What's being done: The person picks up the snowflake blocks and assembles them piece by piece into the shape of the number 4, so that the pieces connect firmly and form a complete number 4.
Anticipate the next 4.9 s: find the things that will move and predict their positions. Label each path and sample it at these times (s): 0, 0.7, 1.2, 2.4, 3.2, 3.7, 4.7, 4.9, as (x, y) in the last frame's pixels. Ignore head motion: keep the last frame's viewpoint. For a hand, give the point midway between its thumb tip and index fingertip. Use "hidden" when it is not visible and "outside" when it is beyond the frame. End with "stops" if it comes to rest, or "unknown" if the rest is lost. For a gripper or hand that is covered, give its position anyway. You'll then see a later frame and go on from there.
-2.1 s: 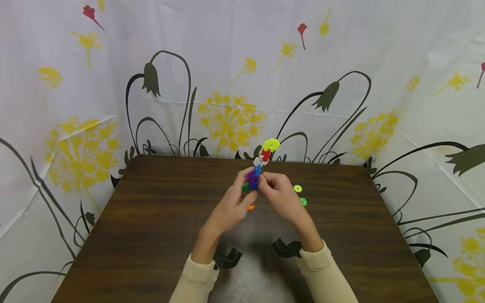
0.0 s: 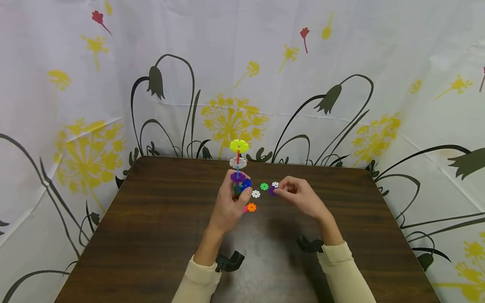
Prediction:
multicolored snowflake block assembly: (238, 172) (251, 175) (251, 175) (257, 178) (253, 177) (242, 172) (237, 169) (237, 170)
purple snowflake block: (273, 190) (265, 187) (266, 187) (266, 188) (261, 186) (253, 182) (248, 182) (249, 182)
left hand: (241, 184) (248, 189) (248, 189) (251, 191) (248, 183) (239, 180) (234, 179) (234, 178)
right hand: (267, 191) (262, 187) (261, 186) (262, 188) (261, 188) (291, 198) (294, 204) (294, 204)

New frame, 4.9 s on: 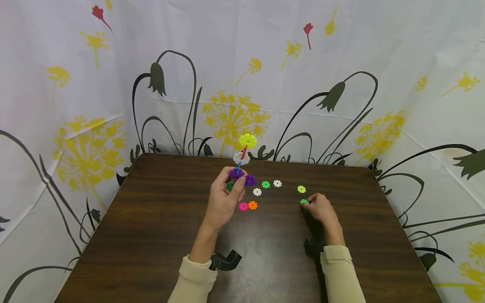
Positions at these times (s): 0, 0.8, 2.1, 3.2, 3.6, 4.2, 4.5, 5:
multicolored snowflake block assembly: (239, 168) (238, 168) (245, 176) (255, 181) (243, 177) (231, 172) (228, 171) (232, 170)
purple snowflake block: (250, 181) (251, 181) (253, 186) (257, 191) (248, 186) (240, 183) stops
light green snowflake block: (304, 202) (303, 202) (266, 185) (267, 188) (258, 182) (251, 178) stops
left hand: (236, 177) (236, 178) (239, 183) (245, 188) (235, 185) (227, 180) stops
right hand: (295, 203) (293, 204) (263, 188) (260, 187) (245, 197) (241, 203) (244, 207) (248, 206)

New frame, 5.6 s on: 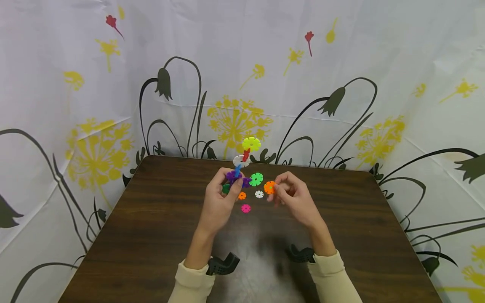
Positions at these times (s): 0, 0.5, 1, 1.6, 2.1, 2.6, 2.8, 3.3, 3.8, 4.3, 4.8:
multicolored snowflake block assembly: (237, 171) (242, 172) (244, 172) (242, 169) (241, 165) (227, 163) (228, 163) (228, 158) (236, 162) (248, 168) (252, 171)
purple snowflake block: (246, 182) (250, 185) (252, 185) (251, 181) (251, 177) (241, 173) (242, 174) (242, 170) (247, 173) (254, 177) (257, 182)
light green snowflake block: (256, 179) (261, 183) (264, 183) (261, 179) (260, 174) (249, 168) (250, 168) (248, 164) (256, 168) (263, 174) (266, 181)
orange snowflake block: (270, 188) (279, 180) (278, 176) (268, 166) (264, 158) (257, 153) (259, 153) (258, 144) (268, 152) (279, 157) (282, 163)
pink snowflake block: (246, 208) (246, 208) (246, 208) (246, 208) (246, 208) (246, 208) (246, 208) (248, 208) (269, 173) (285, 166) (286, 176)
left hand: (234, 179) (238, 181) (239, 182) (238, 178) (239, 174) (228, 170) (229, 170) (228, 168) (234, 170) (242, 175) (244, 180)
right hand: (264, 187) (271, 178) (271, 176) (266, 174) (263, 166) (240, 200) (237, 204) (237, 209) (261, 177) (278, 169) (279, 177)

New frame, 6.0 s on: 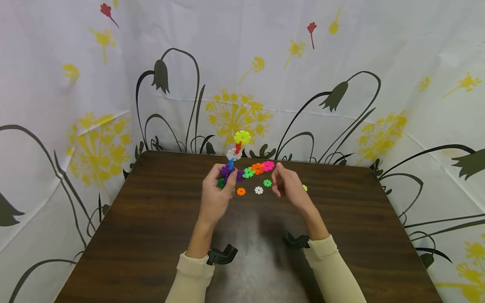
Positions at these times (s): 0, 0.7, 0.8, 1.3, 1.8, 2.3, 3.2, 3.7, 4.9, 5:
multicolored snowflake block assembly: (230, 165) (220, 162) (220, 162) (227, 162) (232, 164) (234, 165) (236, 164) (244, 171) (245, 183) (244, 189)
purple snowflake block: (240, 176) (231, 172) (231, 172) (239, 174) (242, 177) (244, 178) (245, 178) (252, 185) (258, 197) (257, 198)
light green snowflake block: (249, 173) (240, 168) (240, 168) (247, 170) (251, 173) (253, 174) (254, 175) (260, 183) (264, 191) (267, 195)
orange snowflake block: (258, 168) (248, 163) (248, 163) (255, 165) (260, 169) (262, 170) (264, 171) (268, 177) (271, 183) (272, 185)
pink snowflake block: (268, 166) (257, 159) (258, 159) (265, 162) (271, 166) (273, 167) (275, 169) (278, 172) (279, 175) (279, 177)
white snowflake block: (258, 190) (259, 191) (259, 192) (267, 181) (287, 161) (285, 162) (286, 163) (287, 164) (287, 169) (288, 169)
left hand: (228, 173) (218, 169) (218, 169) (225, 171) (228, 173) (231, 174) (233, 174) (240, 180) (255, 182) (257, 186)
right hand: (265, 175) (249, 189) (250, 190) (257, 182) (275, 161) (274, 162) (275, 162) (274, 162) stops

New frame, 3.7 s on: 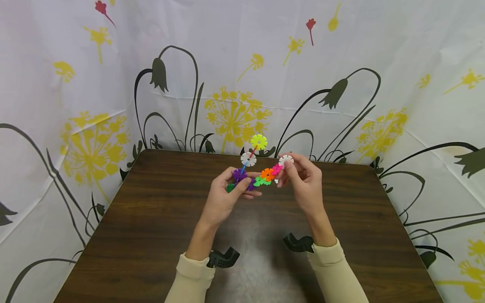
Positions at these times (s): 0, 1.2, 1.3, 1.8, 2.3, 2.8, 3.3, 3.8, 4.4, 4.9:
multicolored snowflake block assembly: (242, 169) (243, 181) (243, 188) (241, 190) (238, 187) (221, 182) (219, 183) (216, 182) (220, 185) (218, 189)
purple snowflake block: (251, 183) (257, 196) (256, 196) (255, 199) (253, 196) (235, 188) (235, 192) stops
light green snowflake block: (259, 181) (263, 190) (266, 193) (259, 193) (255, 187) (237, 179) (237, 183) (235, 184) (239, 187) (237, 188)
orange snowflake block: (267, 175) (270, 181) (271, 183) (265, 183) (261, 177) (240, 168) (240, 172) (238, 173) (242, 176) (240, 178)
pink snowflake block: (277, 170) (279, 174) (279, 176) (274, 180) (267, 170) (243, 160) (244, 163) (240, 162) (243, 166) (245, 171)
white snowflake block: (286, 162) (286, 167) (287, 167) (282, 172) (272, 161) (246, 150) (246, 154) (244, 151) (246, 156) (249, 162)
light green snowflake block: (266, 181) (266, 181) (266, 181) (266, 181) (266, 181) (266, 181) (265, 183) (260, 181) (255, 182) (251, 184)
left hand: (239, 178) (254, 181) (256, 184) (255, 183) (248, 177) (228, 170) (229, 173) (225, 171) (230, 172) (230, 177)
right hand: (273, 160) (274, 162) (273, 164) (270, 168) (266, 157) (256, 176) (258, 188) (253, 182) (251, 184) (246, 186)

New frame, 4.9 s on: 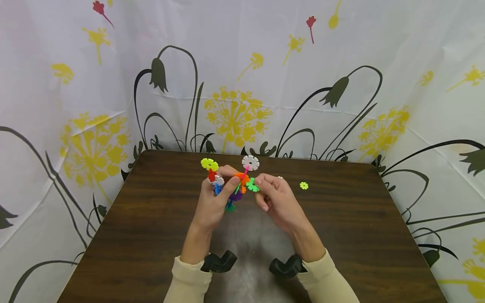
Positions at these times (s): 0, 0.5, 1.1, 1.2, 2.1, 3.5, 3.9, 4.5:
multicolored snowflake block assembly: (220, 189) (218, 192) (202, 185) (202, 187) (207, 188) (217, 188) stops
purple snowflake block: (236, 195) (229, 193) (220, 191) (221, 191) (225, 191) (233, 194) stops
light green snowflake block: (238, 189) (230, 186) (220, 182) (221, 183) (226, 184) (236, 186) stops
orange snowflake block: (242, 178) (239, 178) (222, 169) (224, 170) (229, 171) (242, 174) stops
pink snowflake block: (246, 171) (245, 176) (221, 158) (225, 160) (234, 164) (247, 167) (246, 167) (242, 165)
white snowflake block: (250, 162) (250, 166) (222, 147) (225, 150) (238, 154) (251, 158) (250, 159) (246, 157)
light green snowflake block: (253, 185) (250, 186) (234, 172) (235, 173) (241, 176) (252, 180) (251, 180) (248, 180)
white snowflake block: (280, 178) (280, 178) (280, 178) (280, 178) (275, 188) (264, 186) (263, 185) (259, 186)
left hand: (232, 177) (231, 180) (210, 170) (211, 171) (218, 174) (229, 175) stops
right hand: (247, 186) (242, 185) (265, 176) (270, 176) (268, 186) (256, 183) (253, 184) (282, 176)

